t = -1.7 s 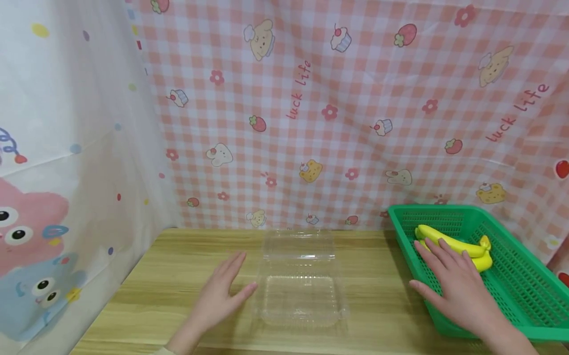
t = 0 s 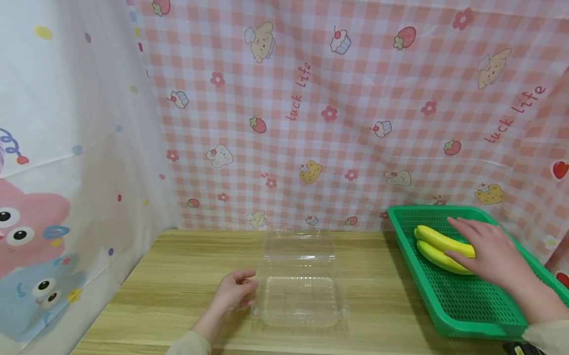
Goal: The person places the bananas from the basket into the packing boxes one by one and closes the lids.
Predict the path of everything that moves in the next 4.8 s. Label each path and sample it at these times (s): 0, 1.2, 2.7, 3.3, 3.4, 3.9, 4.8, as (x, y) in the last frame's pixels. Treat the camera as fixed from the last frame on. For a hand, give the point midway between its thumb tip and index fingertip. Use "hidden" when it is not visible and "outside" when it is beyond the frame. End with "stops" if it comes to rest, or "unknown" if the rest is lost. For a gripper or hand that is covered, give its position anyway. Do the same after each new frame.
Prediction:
bunch of yellow bananas: (452, 251) (452, 251) (450, 252) (455, 255) (456, 256) (459, 258) (463, 261)
right hand: (438, 234) (417, 221) (414, 238) (416, 242) (418, 243) (422, 242) (429, 242)

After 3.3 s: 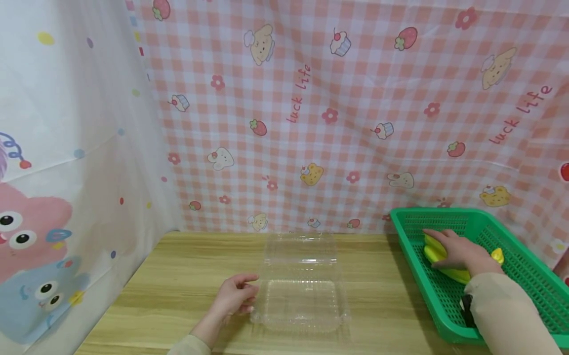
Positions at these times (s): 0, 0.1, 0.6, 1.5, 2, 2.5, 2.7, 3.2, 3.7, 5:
bunch of yellow bananas: (459, 259) (461, 260) (463, 262) (467, 265) (466, 259) (464, 250) (460, 245) (445, 232) (414, 220) (326, 250)
right hand: (420, 245) (421, 246) (425, 245) (433, 245) (433, 236) (431, 227) (428, 222) (414, 214) (390, 209) (310, 246)

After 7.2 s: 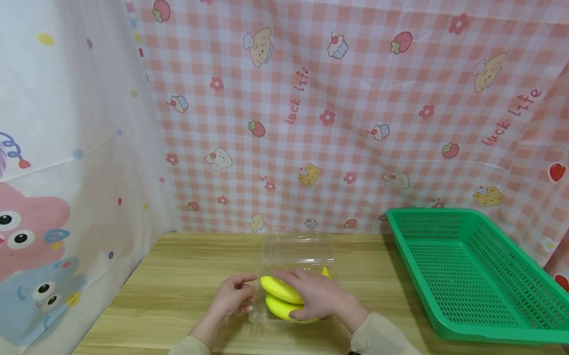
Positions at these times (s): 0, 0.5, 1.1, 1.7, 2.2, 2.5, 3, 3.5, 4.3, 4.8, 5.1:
left hand: (257, 279) (257, 278) (257, 278) (256, 276) (250, 260) (250, 251) (254, 244) (258, 242) (261, 234) stops
right hand: (280, 288) (292, 279) (317, 268) (334, 259) (339, 250) (339, 248) (337, 245) (336, 241) (333, 236) (333, 229) (334, 228)

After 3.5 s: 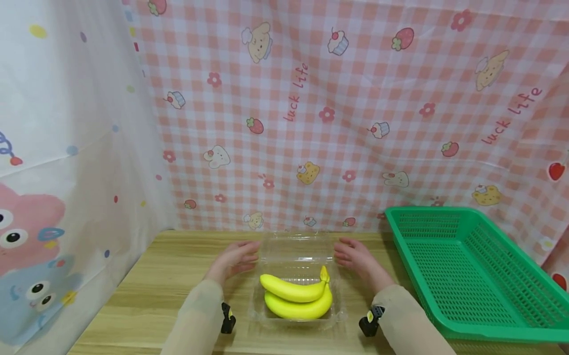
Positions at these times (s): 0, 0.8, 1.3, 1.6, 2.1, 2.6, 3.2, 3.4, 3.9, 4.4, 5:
left hand: (256, 241) (259, 233) (260, 229) (260, 229) (258, 233) (256, 238) (255, 246) (254, 248) (253, 257) (253, 266) (254, 275)
right hand: (334, 240) (332, 234) (332, 227) (333, 227) (333, 229) (335, 236) (335, 246) (337, 248) (338, 256) (337, 268) (340, 276)

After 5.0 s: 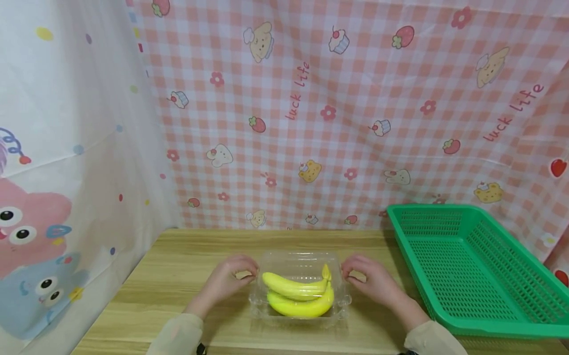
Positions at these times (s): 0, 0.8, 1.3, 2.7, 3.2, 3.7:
left hand: (256, 273) (255, 276) (255, 277) (254, 291) (257, 297) (257, 297)
right hand: (342, 273) (342, 278) (343, 279) (342, 290) (339, 297) (338, 299)

